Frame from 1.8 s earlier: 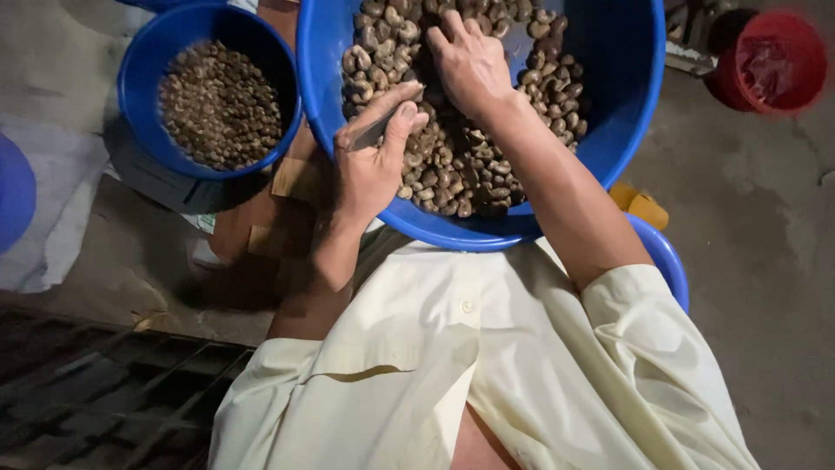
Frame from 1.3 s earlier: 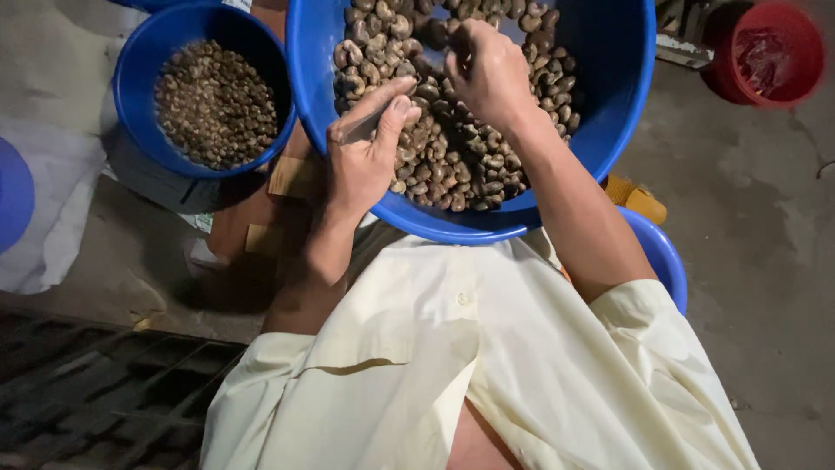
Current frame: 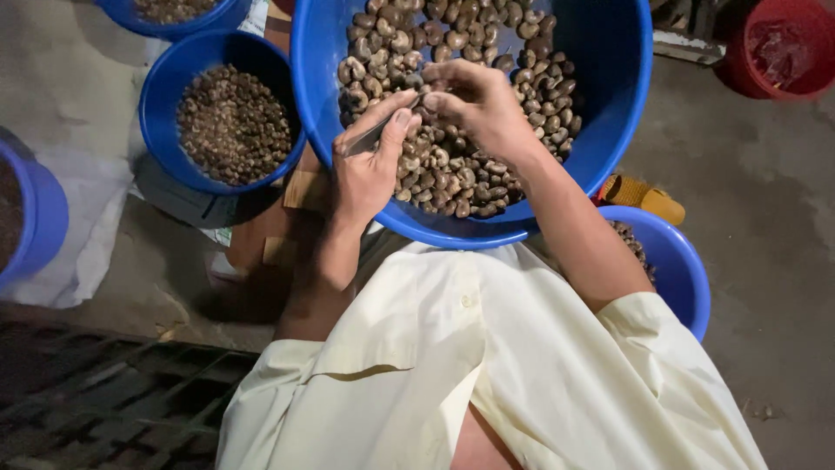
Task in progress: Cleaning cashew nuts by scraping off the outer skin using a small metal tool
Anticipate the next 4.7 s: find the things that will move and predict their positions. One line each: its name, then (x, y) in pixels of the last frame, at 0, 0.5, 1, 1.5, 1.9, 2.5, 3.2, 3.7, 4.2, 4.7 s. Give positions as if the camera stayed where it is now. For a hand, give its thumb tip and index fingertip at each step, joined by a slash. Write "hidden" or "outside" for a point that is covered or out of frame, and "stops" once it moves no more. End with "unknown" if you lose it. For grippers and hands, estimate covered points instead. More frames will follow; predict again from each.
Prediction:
cashew nut: (427, 90) (441, 114) (447, 111) (451, 111) (443, 116) (705, 97) hidden hidden hidden hidden
left hand: (403, 115)/(411, 96) (423, 124)/(436, 103) (422, 130)/(436, 110) (422, 131)/(435, 114) (420, 130)/(432, 110) (426, 125)/(436, 109) (423, 127)/(432, 109) (422, 121)/(431, 105) (418, 125)/(432, 104) (412, 127)/(426, 109)
right hand: (426, 99)/(421, 74) (444, 120)/(442, 104) (439, 125)/(455, 120) (441, 125)/(440, 90) (442, 130)/(437, 95) (686, 107)/(708, 90) (513, 106)/(490, 75) (449, 122)/(464, 102) (434, 120)/(433, 104) (430, 131)/(444, 113)

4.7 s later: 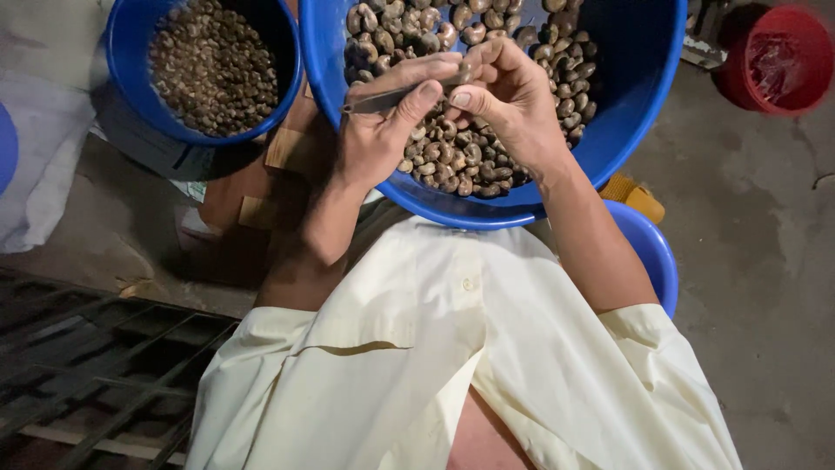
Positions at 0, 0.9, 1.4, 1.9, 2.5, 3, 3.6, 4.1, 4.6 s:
small metal scraping knife: (388, 99) (387, 101) (395, 101) (401, 102) (407, 101) (404, 104) (410, 109) stops
left hand: (436, 88)/(452, 69) (437, 91)/(454, 67) (443, 90)/(460, 70) (445, 89)/(457, 69) (447, 91)/(458, 71) (444, 92)/(455, 78) (457, 98)/(471, 83) stops
right hand: (452, 95)/(468, 77) (460, 87)/(476, 72) (461, 79)/(463, 62) (707, 76)/(712, 85) (730, 67)/(756, 41) (475, 107)/(493, 81) (467, 91)/(478, 76) (467, 101)/(473, 82) (482, 85)/(462, 77)

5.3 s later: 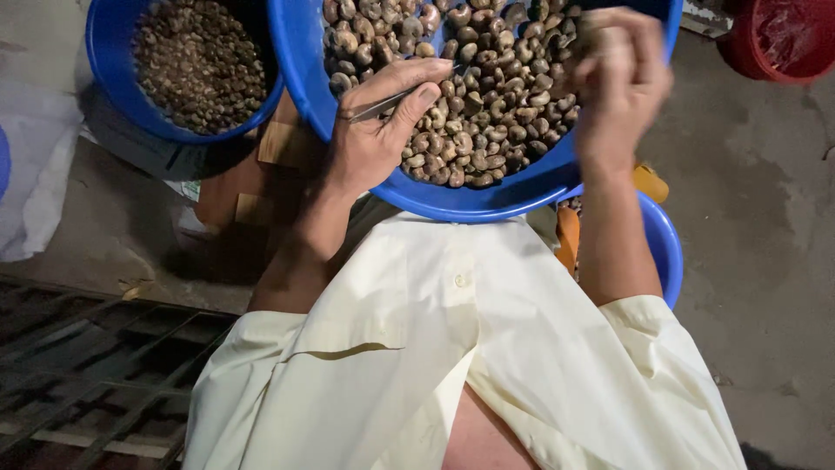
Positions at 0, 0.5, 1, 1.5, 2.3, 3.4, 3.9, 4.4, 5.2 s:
cashew nut: hidden hidden hidden hidden hidden (456, 61) (459, 64) (460, 71) (453, 86)
right hand: (607, 32)/(596, 31) (725, 22)/(725, 11) (481, 69)/(496, 35) (475, 79)/(484, 56) (463, 83)/(469, 63) (459, 76)/(457, 78) (458, 81)/(456, 84) (450, 91)/(456, 102) (445, 107)/(461, 111)

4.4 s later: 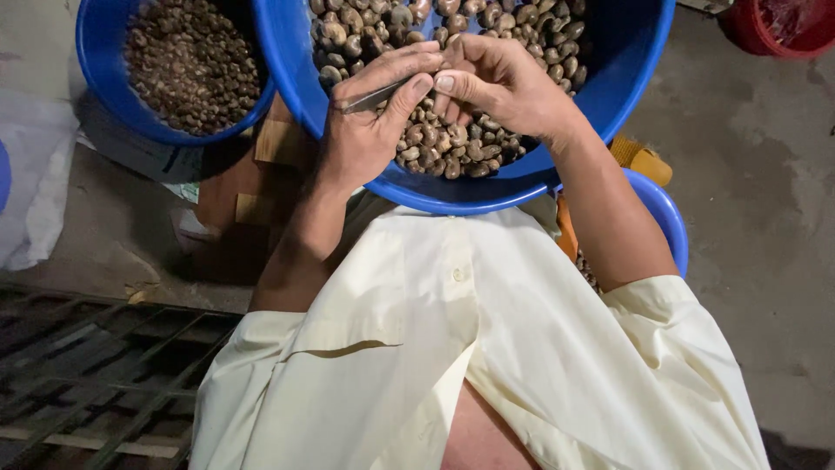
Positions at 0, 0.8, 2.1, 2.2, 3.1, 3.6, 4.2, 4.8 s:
cashew nut: (447, 60) (442, 76) (449, 55) (452, 52) (539, 30) hidden hidden hidden
left hand: (425, 79)/(438, 57) (429, 81)/(440, 64) (424, 78)/(437, 56) (427, 81)/(442, 60) (424, 80)/(435, 62) (417, 80)/(428, 59) (418, 76)/(431, 61) (407, 66)/(421, 48)
right hand: (438, 82)/(445, 93) (434, 99)/(451, 102) (437, 79)/(440, 66) (437, 74)/(456, 65) (537, 39)/(557, 31) (698, 29)/(704, 27) (443, 79)/(459, 49) (437, 39)/(442, 35)

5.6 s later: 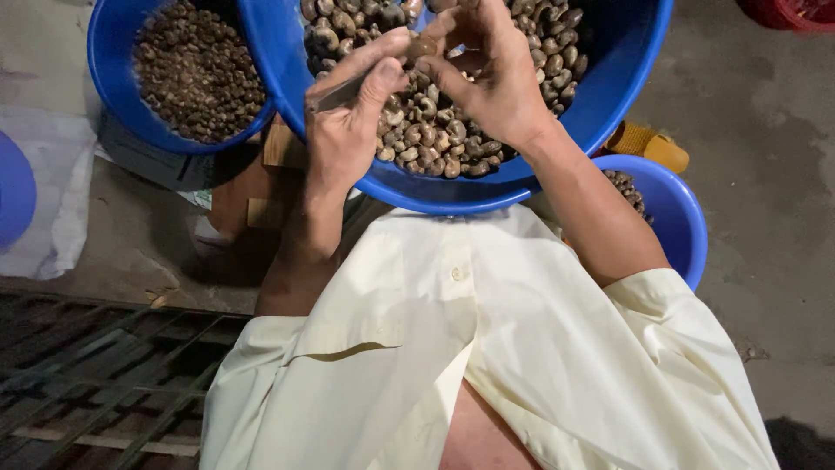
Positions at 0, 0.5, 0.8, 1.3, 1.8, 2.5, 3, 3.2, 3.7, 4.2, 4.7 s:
large blue basin of cashews: (454, 78) (454, 78) (454, 78) (454, 78) (472, 59) (461, 21) (451, 11) (450, 13) (451, 19) (480, 4) (487, 14)
small metal scraping knife: (347, 90) (351, 94) (351, 92) (356, 91) (291, 77) (222, 62) (206, 44) (209, 44) (210, 49) (226, 51) (227, 57)
cashew nut: (421, 48) (423, 46) (495, 30) hidden hidden hidden hidden hidden hidden hidden hidden
left hand: (391, 69)/(402, 42) (403, 75)/(411, 47) (392, 69)/(406, 50) (347, 57)/(393, 81) (160, 35)/(163, 2) (259, 41)/(257, 77) (230, 16)/(248, 60) (231, 15)/(253, 52) (237, 14)/(248, 59) (257, 30)/(263, 44) (271, 43)/(255, 27)
right hand: (420, 57)/(434, 8) (422, 55)/(442, 60) (496, 40)/(504, 30) (665, 84)/(683, 78) (635, 60)/(642, 31) (608, 71)/(659, 16) (625, 59)/(659, 4) (623, 60)/(656, 7) (616, 60)/(656, 12) (619, 63)/(641, 31) (623, 63)/(648, 19)

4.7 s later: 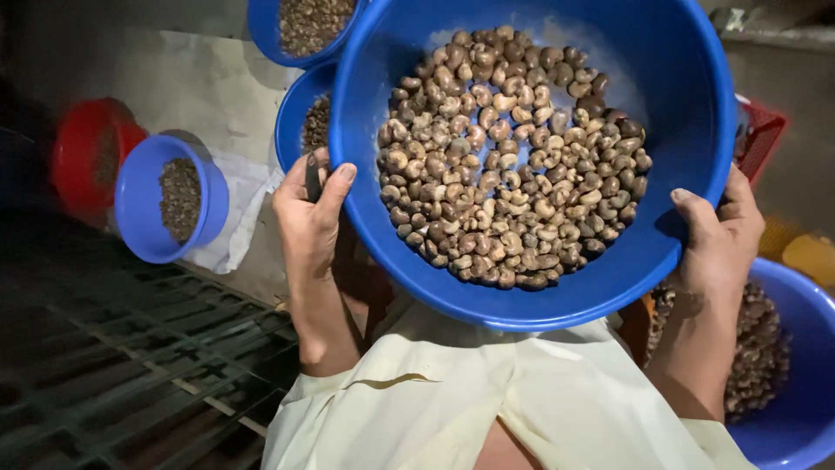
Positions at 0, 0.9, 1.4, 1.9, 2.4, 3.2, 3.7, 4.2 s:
large blue basin of cashews: (530, 150) (521, 133) (557, 90) (521, 14) stops
small metal scraping knife: (313, 178) (328, 175) (382, 131) (435, 88) (430, 109) (465, 135) (464, 131) (463, 123)
left hand: (348, 169)/(340, 157) (352, 179)/(333, 166) (400, 78)/(397, 77) (417, 49)/(453, 71) (445, 101)/(452, 104) (489, 130)/(497, 133) (485, 123)/(495, 129) (484, 113)/(494, 120)
right hand: (679, 196)/(701, 159) (686, 195)/(728, 157) (686, 150)/(752, 102) (587, 97)/(585, 74) (484, 148)/(481, 137) (504, 146)/(504, 143) (504, 136)/(503, 131) (506, 136)/(508, 136)

